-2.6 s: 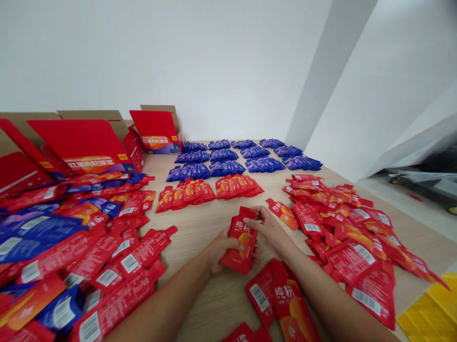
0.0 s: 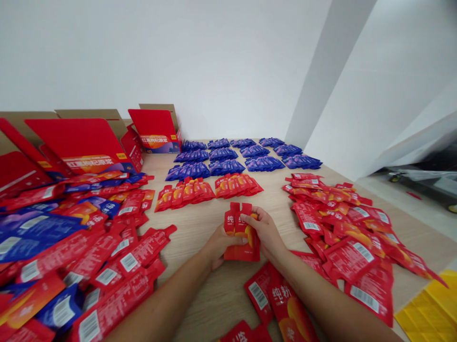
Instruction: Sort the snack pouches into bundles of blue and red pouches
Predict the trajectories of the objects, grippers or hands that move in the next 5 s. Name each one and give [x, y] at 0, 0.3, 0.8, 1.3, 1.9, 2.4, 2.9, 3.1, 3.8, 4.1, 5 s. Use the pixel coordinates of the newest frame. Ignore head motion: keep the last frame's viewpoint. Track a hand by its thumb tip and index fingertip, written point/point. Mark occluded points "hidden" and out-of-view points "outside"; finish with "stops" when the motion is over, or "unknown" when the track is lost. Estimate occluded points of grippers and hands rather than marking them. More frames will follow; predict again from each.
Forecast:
red snack pouch: [232, 229] [234, 231] [230, 227] [217, 218] [225, 214] [230, 215] [234, 218] [237, 226] [240, 223] stops
red snack pouch: [248, 235] [250, 238] [243, 232] [230, 220] [239, 214] [245, 214] [248, 222] [249, 228] [259, 222] stops
red snack pouch: hidden hidden hidden hidden hidden hidden hidden hidden [294, 201] [277, 205] [256, 231]
left hand: [251, 241]/[247, 226] [253, 250]/[250, 231] [248, 229]/[245, 222] [231, 219]/[235, 215] [240, 219]/[239, 223] [243, 231]/[237, 232] [238, 218]/[237, 234] [240, 226]/[233, 238] [227, 228]/[226, 236] [232, 217]/[226, 228] [260, 249]/[250, 261]
right hand: [242, 214]/[246, 211] [253, 204]/[250, 215] [243, 210]/[244, 211] [226, 237]/[229, 251] [236, 226]/[243, 239] [243, 229]/[239, 227] [243, 219]/[241, 212] [248, 223]/[247, 211] [299, 208]/[298, 195] [278, 197]/[275, 190] [264, 204]/[265, 222]

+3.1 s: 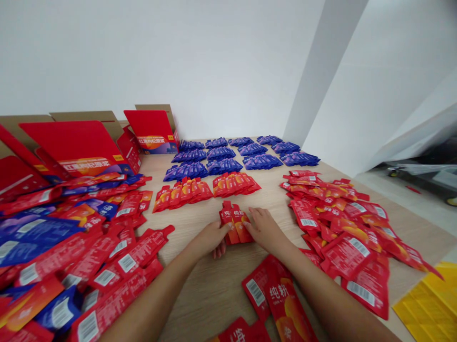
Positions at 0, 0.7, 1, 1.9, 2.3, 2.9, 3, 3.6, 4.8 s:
red snack pouch: [243, 226] [257, 226] stops
red snack pouch: hidden [292, 198] [274, 203] [253, 229] [234, 209] [234, 207] [233, 210] [239, 220] [239, 220]
red snack pouch: hidden hidden hidden [294, 204] [294, 204] [294, 204] [294, 204] [291, 201] [252, 206]
left hand: [237, 225]/[230, 236] [225, 226]/[223, 235] [229, 215]/[223, 227] [257, 247]/[247, 259] [242, 223]/[238, 238] [236, 217]/[235, 224] [235, 216]/[235, 224] [234, 217]/[227, 245] [254, 229]/[257, 234]
right hand: [246, 221]/[244, 209] [296, 205]/[295, 192] [274, 194]/[271, 187] [260, 202]/[262, 220] [235, 226]/[238, 248] [240, 220]/[249, 239] [248, 211]/[256, 235] [278, 207]/[276, 198] [274, 197]/[273, 201]

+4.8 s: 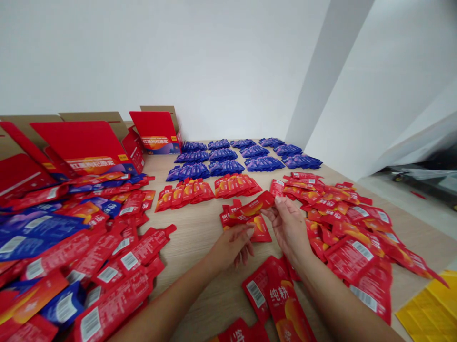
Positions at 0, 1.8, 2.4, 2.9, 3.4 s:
red snack pouch: [253, 207] [221, 218] [207, 240] [206, 247] [206, 247]
red snack pouch: [277, 188] [277, 188] [275, 186] [281, 183] [239, 222]
left hand: [255, 230]/[258, 236] [225, 211]/[214, 232] [217, 225]/[211, 236] [217, 211]/[214, 223] [239, 221]/[232, 240]
right hand: [276, 199]/[274, 203] [267, 204]/[267, 201] [272, 193]/[276, 187] [292, 182]/[290, 181] [260, 202]/[257, 196]

